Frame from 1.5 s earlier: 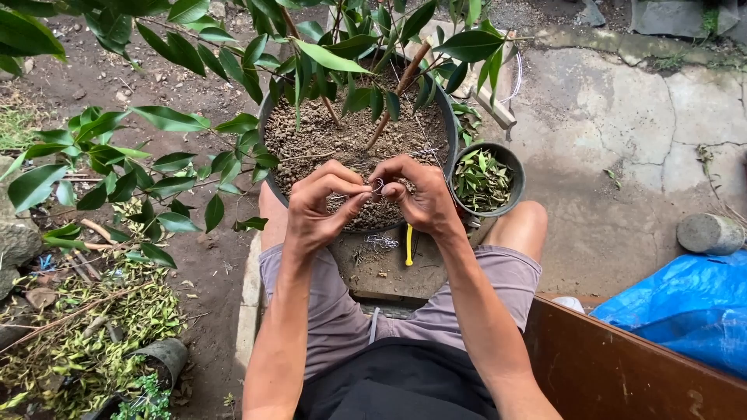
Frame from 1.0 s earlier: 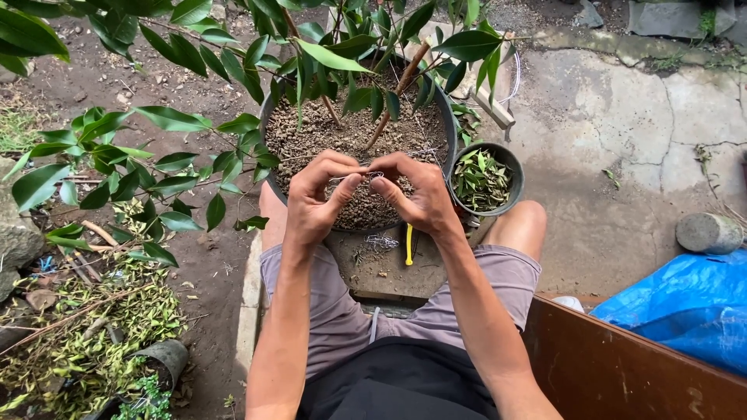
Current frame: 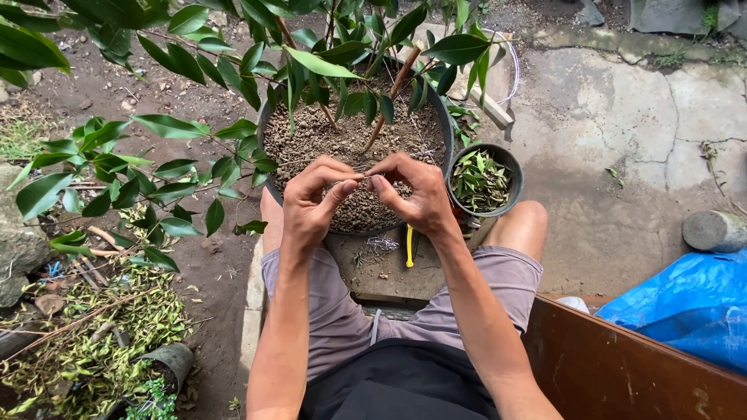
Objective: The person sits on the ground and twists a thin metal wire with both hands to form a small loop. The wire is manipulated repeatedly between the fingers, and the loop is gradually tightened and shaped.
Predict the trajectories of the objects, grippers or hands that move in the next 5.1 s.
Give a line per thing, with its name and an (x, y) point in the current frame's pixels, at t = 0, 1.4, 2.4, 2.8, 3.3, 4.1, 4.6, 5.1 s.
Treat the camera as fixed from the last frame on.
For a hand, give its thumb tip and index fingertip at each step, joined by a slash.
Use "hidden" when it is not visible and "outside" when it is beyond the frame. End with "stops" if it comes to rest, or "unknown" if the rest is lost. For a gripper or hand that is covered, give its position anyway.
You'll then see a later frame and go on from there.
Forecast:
left hand: (354, 183)/(360, 180) (343, 166)/(343, 160) (361, 175)/(359, 175) (355, 170)/(355, 174) (357, 171)/(351, 167) (367, 170)/(363, 168) stops
right hand: (371, 180)/(367, 174) (378, 169)/(375, 165) (372, 173)/(365, 160) (372, 170)/(366, 162) (378, 180)/(377, 161) (373, 170)/(379, 167) (371, 168)/(368, 161) (381, 157)/(377, 156)

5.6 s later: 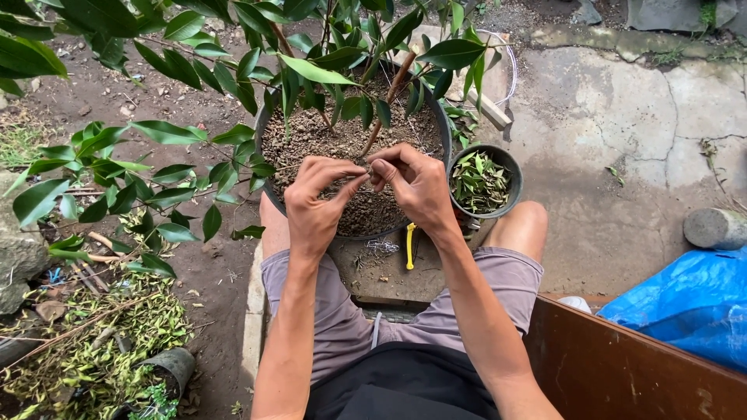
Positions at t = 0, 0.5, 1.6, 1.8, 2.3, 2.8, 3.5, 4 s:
left hand: (362, 178)/(359, 174) (361, 180)/(355, 179) (353, 174)/(350, 172) (350, 171)/(351, 172) (353, 176)/(353, 176) (357, 179)/(353, 178) (354, 177)/(345, 177) (353, 175)/(347, 174)
right hand: (376, 163)/(370, 161) (370, 174)/(368, 176) (367, 180)/(368, 177) (364, 177)/(367, 173) (366, 175)/(371, 173) (369, 171)/(374, 171) (368, 174)/(367, 170) (368, 175)/(362, 173)

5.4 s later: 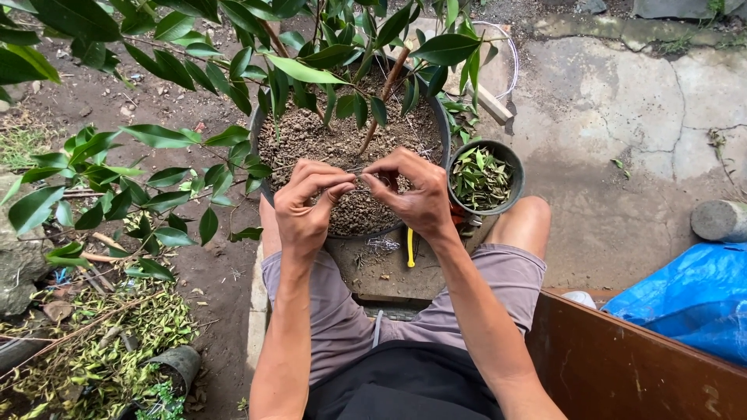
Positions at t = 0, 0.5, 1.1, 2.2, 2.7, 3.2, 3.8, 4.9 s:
thin metal wire: (356, 177) (352, 180) (353, 180) (348, 176) (347, 172) (350, 177) (345, 179) (328, 181)
left hand: (350, 181)/(350, 179) (346, 176)/(344, 175) (353, 184)/(348, 184) (343, 179)/(335, 176) (341, 180)/(335, 177) (350, 182)/(347, 178) (347, 184)/(343, 184) (336, 173)/(334, 177)
right hand: (365, 175)/(364, 171) (364, 179)/(360, 176) (365, 177)/(364, 173) (365, 174)/(364, 154) (370, 173)/(364, 168) (357, 181)/(353, 159) (366, 179)/(359, 176) (354, 187)/(348, 178)

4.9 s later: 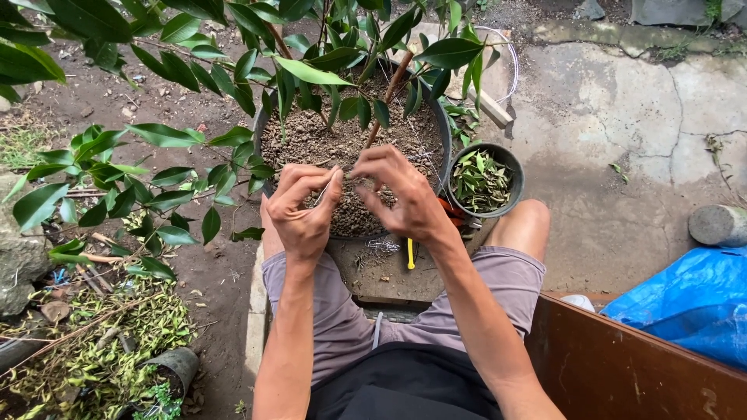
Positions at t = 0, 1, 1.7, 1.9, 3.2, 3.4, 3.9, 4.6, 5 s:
thin metal wire: (331, 181) (351, 168) (351, 176) (354, 175) (358, 179) (360, 184) (359, 183) (348, 179) (343, 196)
left hand: (339, 173)/(338, 177) (348, 171)/(347, 166) (340, 171)/(346, 173) (341, 172)/(349, 176) (352, 177)/(352, 175) (352, 180)/(356, 180) (350, 179)/(355, 180) (349, 181)/(350, 176) (348, 196)/(349, 195)
right hand: (357, 187)/(351, 178) (365, 176)/(357, 171) (367, 177)/(355, 175) (364, 173)/(353, 167) (369, 182)/(363, 180) (370, 180)/(361, 183) (370, 184)/(365, 185) (366, 179)/(362, 174) (369, 194)/(364, 190)

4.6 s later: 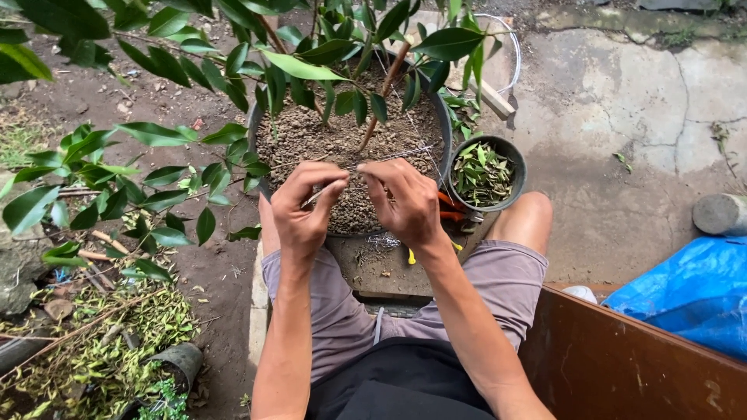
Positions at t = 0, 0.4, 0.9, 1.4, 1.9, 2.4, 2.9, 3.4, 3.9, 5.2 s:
thin metal wire: (343, 176) (339, 194) (341, 179) (345, 179) (340, 178) (342, 173) (345, 167) (349, 167) (346, 161) (341, 177)
left hand: (344, 179)/(346, 174) (344, 194)/(345, 193) (333, 182)/(342, 187) (349, 182)/(345, 179) (335, 177)/(337, 176) (316, 172)/(327, 175) (323, 166)/(329, 167) (333, 170)/(337, 169) (344, 171)/(343, 167) (347, 176)/(348, 172)
right hand: (362, 176)/(358, 171) (366, 192)/(360, 187) (363, 181)/(367, 178) (366, 179)/(366, 177) (366, 174)/(366, 175) (371, 171)/(369, 171) (375, 165)/(374, 161) (370, 164)/(370, 162) (361, 161)/(356, 158) (368, 171)/(366, 163)

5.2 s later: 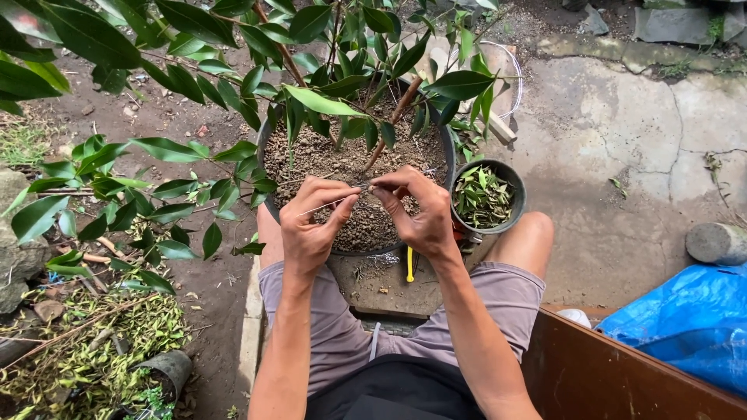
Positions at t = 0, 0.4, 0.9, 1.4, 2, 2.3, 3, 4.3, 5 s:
left hand: (355, 195)/(356, 191) (356, 194)/(357, 188) (361, 197)/(362, 190) (355, 195)/(354, 195) (352, 195)/(355, 190) (346, 190)/(349, 190) (342, 189)/(350, 193) (355, 191)/(359, 189) (363, 199)/(370, 198)
right hand: (375, 191)/(374, 183) (374, 189)/(370, 175) (382, 186)/(374, 171) (375, 196)/(362, 191) (371, 197)/(362, 192) (370, 200)/(363, 196) (365, 205)/(354, 200) (376, 190)/(367, 174) (381, 187)/(369, 181)

